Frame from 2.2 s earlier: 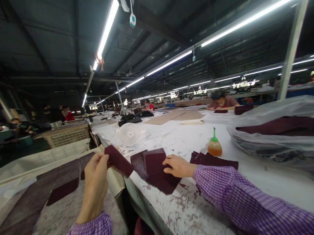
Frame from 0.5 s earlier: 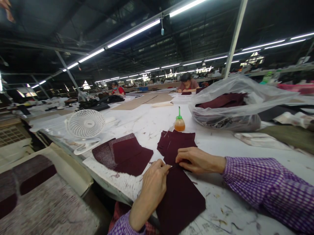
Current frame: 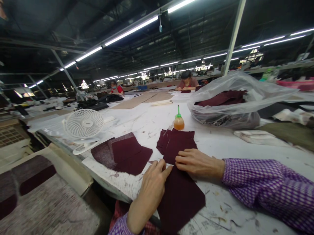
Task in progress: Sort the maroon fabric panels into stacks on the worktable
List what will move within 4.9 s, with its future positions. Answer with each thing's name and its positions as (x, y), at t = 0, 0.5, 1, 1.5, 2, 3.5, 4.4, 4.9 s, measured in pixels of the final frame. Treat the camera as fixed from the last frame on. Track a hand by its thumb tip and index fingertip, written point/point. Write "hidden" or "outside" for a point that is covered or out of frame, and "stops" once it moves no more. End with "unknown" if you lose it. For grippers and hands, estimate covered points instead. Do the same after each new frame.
maroon fabric panel: (180, 197) (177, 199) (174, 199) (174, 197) (170, 159) (176, 140) (182, 141) (182, 141)
maroon fabric panel: (130, 153) (130, 153) (130, 153) (130, 153) (133, 154) (133, 154) (132, 155) (87, 159)
left hand: (166, 171)/(174, 168) (160, 173)/(167, 175) (151, 177)/(157, 178) (133, 180)/(139, 180) (136, 154)/(135, 152) (126, 150)/(128, 150) (121, 149)/(122, 150) (58, 163)/(58, 166)
right hand: (180, 167)/(180, 167) (180, 169)/(170, 172) (177, 171)/(161, 174) (169, 174)/(157, 171) (170, 147)/(173, 147) (173, 128)/(177, 131) unknown

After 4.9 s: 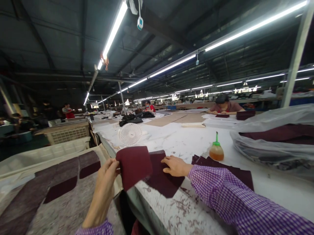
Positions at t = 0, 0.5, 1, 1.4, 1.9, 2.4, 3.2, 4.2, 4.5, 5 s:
maroon fabric panel: (134, 165) (161, 181) (198, 209) outside outside outside outside (215, 234) stops
left hand: (120, 162)/(118, 165) (144, 167)/(146, 168) outside (195, 191)/(197, 193) (198, 203)/(206, 203) (199, 201)/(208, 206) (200, 202)/(208, 209) (182, 207)/(190, 212) (183, 205)/(186, 213) (162, 193)/(166, 192)

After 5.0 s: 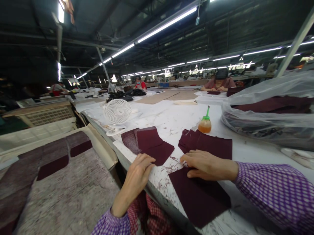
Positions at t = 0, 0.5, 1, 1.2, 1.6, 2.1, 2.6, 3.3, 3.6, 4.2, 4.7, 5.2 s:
maroon fabric panel: (199, 195) (203, 151) (209, 146) stops
maroon fabric panel: (154, 145) (157, 146) (155, 147) (147, 137) (114, 134) (160, 157) (194, 191) (198, 196) (199, 197) (199, 197) (196, 198) (192, 202)
left hand: (153, 162)/(157, 162) (157, 145)/(157, 144) (149, 139)/(152, 139) (137, 133)/(138, 133) (101, 132)/(100, 133) (156, 167)/(161, 167) (176, 162)/(178, 157) (185, 166)/(191, 167) (185, 166)/(191, 170) (179, 168)/(185, 171) (171, 173)/(175, 175) (171, 171)/(171, 177)
right hand: (190, 174)/(181, 166) (203, 139)/(199, 138) (160, 142)/(159, 143) (152, 142)/(152, 139) (153, 143)/(153, 141) (159, 147)/(157, 163) (195, 183)/(189, 177) (200, 162)/(196, 164) (197, 164)/(198, 167) (200, 170)/(188, 168) (199, 173)/(180, 169) (184, 174)/(175, 171)

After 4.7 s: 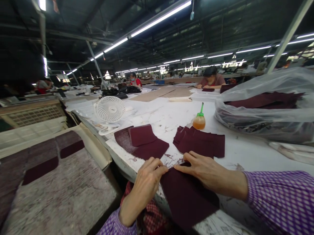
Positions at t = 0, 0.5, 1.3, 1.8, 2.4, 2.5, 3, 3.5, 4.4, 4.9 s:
maroon fabric panel: (189, 195) (184, 198) (185, 197) (185, 188) (195, 149) (196, 149) (197, 148) (203, 143) stops
maroon fabric panel: (148, 142) (148, 142) (148, 142) (148, 142) (150, 145) (151, 145) (150, 144) (147, 143) (147, 151) (172, 177)
left hand: (165, 171)/(169, 173) (164, 169)/(165, 175) (155, 170)/(158, 175) (158, 175)/(162, 174) (149, 141)/(150, 140) (148, 141)/(150, 141) (146, 137)/(148, 138) (137, 129)/(137, 130) (125, 138)/(128, 138) (170, 187)/(172, 185)
right hand: (193, 169)/(174, 166) (178, 171)/(169, 169) (176, 171)/(158, 171) (179, 169)/(174, 166) (193, 134)/(191, 137) (194, 134)/(191, 136) (188, 135)/(184, 135) unknown

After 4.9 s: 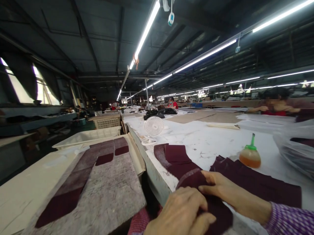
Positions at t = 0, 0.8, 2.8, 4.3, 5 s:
maroon fabric panel: (206, 199) (224, 226) (222, 217) (208, 216) (205, 212)
left hand: (204, 207)/(206, 206) (206, 188)/(212, 193) (204, 186)/(208, 191) (184, 190)/(187, 192) (175, 184)/(180, 184)
right hand: (197, 190)/(194, 185) (220, 181)/(217, 186) (220, 193)/(206, 189) (214, 199)/(190, 193) (202, 197)/(185, 187)

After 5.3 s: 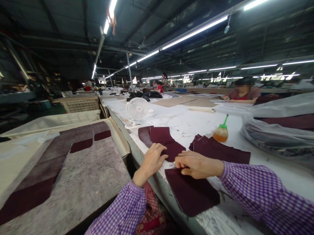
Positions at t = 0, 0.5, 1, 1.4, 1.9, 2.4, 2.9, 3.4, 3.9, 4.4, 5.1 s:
maroon fabric panel: (191, 189) (212, 155) (221, 152) stops
maroon fabric panel: (166, 142) (168, 144) (166, 143) (140, 111) (168, 141) (185, 171) (193, 192) (193, 192) (193, 193) (194, 192) (190, 191)
left hand: (167, 155)/(168, 151) (164, 140)/(165, 140) (158, 132)/(160, 132) (138, 115)/(139, 116) (159, 138)/(162, 138) (185, 178)/(183, 181) (186, 161)/(189, 161) (187, 163)/(191, 166) (187, 164)/(191, 166) (188, 163)/(191, 168) (172, 166)/(174, 170)
right hand: (185, 172)/(180, 170) (209, 143)/(203, 141) (168, 139)/(164, 138) (165, 140)/(163, 136) (176, 132)/(164, 154) (193, 174)/(181, 158) (201, 176)/(189, 162) (200, 160)/(196, 163) (197, 164)/(197, 166) (200, 166)/(190, 167) (200, 173)/(183, 168)

